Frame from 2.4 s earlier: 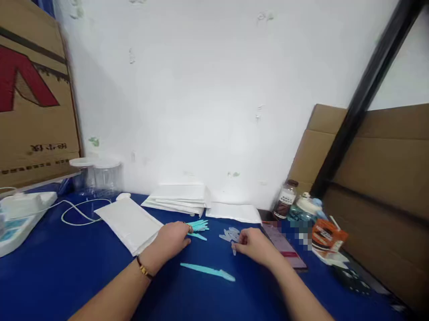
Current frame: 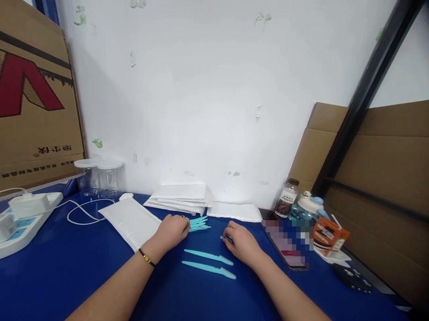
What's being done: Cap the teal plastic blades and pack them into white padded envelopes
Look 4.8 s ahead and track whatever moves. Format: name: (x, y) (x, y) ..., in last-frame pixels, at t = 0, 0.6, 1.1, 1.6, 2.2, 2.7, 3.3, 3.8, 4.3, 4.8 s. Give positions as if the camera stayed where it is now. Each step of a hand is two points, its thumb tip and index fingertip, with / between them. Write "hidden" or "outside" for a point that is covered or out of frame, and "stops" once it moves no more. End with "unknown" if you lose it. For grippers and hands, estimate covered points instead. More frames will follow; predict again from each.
teal plastic blade: hidden (201, 229) (206, 242) (207, 249) stops
teal plastic blade: hidden hidden hidden hidden (200, 227) (202, 234) (205, 241) stops
teal plastic blade: hidden hidden hidden hidden hidden hidden hidden hidden (193, 231) (204, 237)
clear blade cap: (223, 238) (226, 228) (222, 244) (224, 250) (224, 250) (224, 250) hidden hidden hidden hidden
clear blade cap: hidden hidden hidden hidden hidden hidden hidden hidden (242, 228) (219, 239)
left hand: (186, 226)/(184, 232) (197, 226)/(196, 233) (202, 239)/(202, 247) (185, 226)/(186, 227) (196, 226)/(195, 231) (196, 231)/(196, 236) (198, 238)/(200, 244) (183, 228)/(186, 224) (189, 227)/(188, 231) (201, 233)/(198, 239)
right hand: (226, 239)/(224, 239) (229, 227)/(227, 229) (223, 247)/(221, 247) (238, 233)/(237, 234) (229, 237)/(228, 240) (226, 239)/(225, 239) (221, 243)/(220, 244) (249, 233)/(248, 235) (245, 231)/(245, 234) (227, 240)/(222, 242)

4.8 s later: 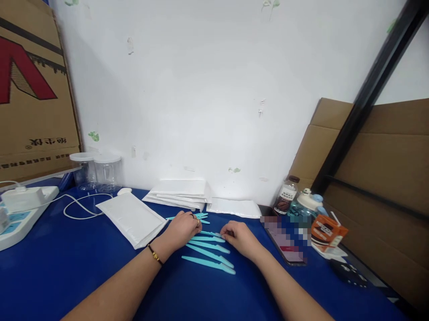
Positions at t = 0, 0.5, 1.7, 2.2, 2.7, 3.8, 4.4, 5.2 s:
teal plastic blade: hidden hidden hidden hidden hidden (193, 225) (207, 233) (205, 233)
clear blade cap: hidden hidden hidden hidden hidden (229, 233) (221, 235) (221, 233)
left hand: (201, 229)/(197, 235) (191, 224)/(194, 222) (202, 233)/(203, 235) (202, 234)/(203, 236) (190, 221)/(192, 216) (193, 224)/(193, 226) (203, 229)/(203, 234) (202, 225)/(203, 223)
right hand: (227, 236)/(222, 238) (246, 227)/(245, 230) (224, 239)/(221, 239) (225, 240)/(222, 240) (245, 227)/(243, 229) (237, 236)/(233, 237) (227, 236)/(224, 237) (232, 230)/(229, 232)

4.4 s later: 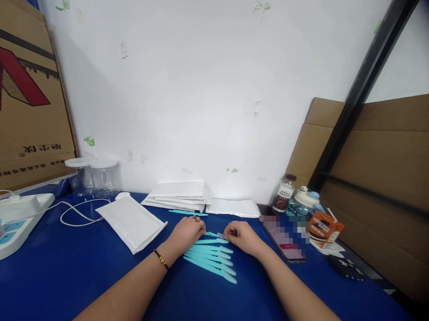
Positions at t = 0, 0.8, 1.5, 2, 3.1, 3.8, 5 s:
teal plastic blade: hidden hidden hidden (199, 224) (209, 232) (211, 238) hidden
clear blade cap: hidden hidden (231, 228) (230, 230) (225, 231) (225, 236) hidden
clear blade cap: hidden hidden hidden hidden hidden (233, 224) (222, 229)
left hand: (203, 230)/(203, 235) (202, 227)/(203, 224) (188, 222)/(192, 216) (198, 226)/(199, 227) (207, 233)/(207, 235) (197, 230)/(194, 230) (207, 228)/(211, 226)
right hand: (227, 236)/(224, 238) (232, 230)/(229, 232) (237, 229)/(234, 232) (237, 232)/(232, 232) (231, 231)/(230, 234) (238, 226)/(236, 225) (224, 228)/(221, 230)

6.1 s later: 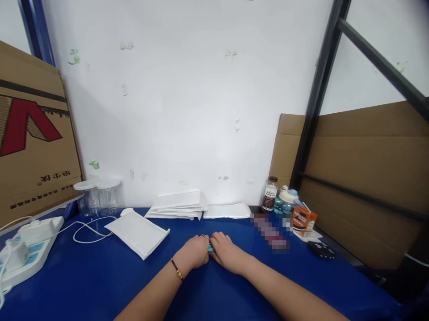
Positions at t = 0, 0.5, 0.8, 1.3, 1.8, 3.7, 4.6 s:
bunch of capped teal blades: (210, 248) (213, 253) (211, 245) (231, 238) (228, 245) hidden hidden
white padded envelope: (137, 233) (137, 233) (137, 233) (137, 232) (151, 237) (199, 231) (211, 238)
left hand: (205, 252)/(208, 248) (207, 249)/(212, 249) (189, 224)/(192, 208) (151, 247)/(163, 224) (166, 258)/(179, 235) (215, 234)/(200, 194) (201, 256)/(214, 232)
right hand: (212, 252)/(209, 245) (218, 256)/(214, 246) (213, 255)/(214, 255) (230, 247)/(231, 250) (232, 254)/(233, 255) (203, 219)/(211, 190) (226, 235)/(221, 234)

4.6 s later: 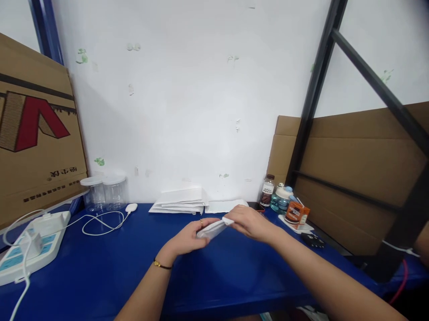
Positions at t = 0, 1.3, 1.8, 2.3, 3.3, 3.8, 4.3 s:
white padded envelope: (216, 227) hidden (228, 204) stops
white padded envelope: (180, 195) (180, 195) (179, 197) (184, 215) (169, 215) (145, 209) (152, 218)
bunch of capped teal blades: hidden hidden hidden hidden (219, 238) (202, 235) (208, 233)
left hand: (207, 243)/(218, 223) (201, 223)/(201, 220) (192, 212)/(192, 213) (169, 206)/(176, 203) (165, 203)/(168, 199) (140, 200)/(147, 195) (134, 209)/(94, 212)

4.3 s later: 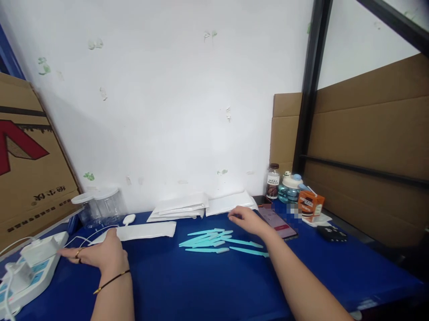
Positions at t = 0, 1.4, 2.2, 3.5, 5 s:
bunch of capped teal blades: (208, 241) (221, 240) (219, 249) stops
teal plastic blade: (250, 251) (237, 215) hidden hidden hidden
teal plastic blade: hidden hidden (217, 225) (215, 239) hidden
teal plastic blade: hidden hidden hidden (212, 227) (201, 224)
left hand: (118, 227)/(71, 238) (219, 248)/(218, 231) (211, 224)/(211, 230) (207, 228)/(207, 231) (213, 243)/(211, 241)
right hand: (231, 220)/(228, 219) (234, 214)/(234, 215) (223, 226)/(223, 226) (228, 230)/(229, 229) (229, 245)/(230, 243)

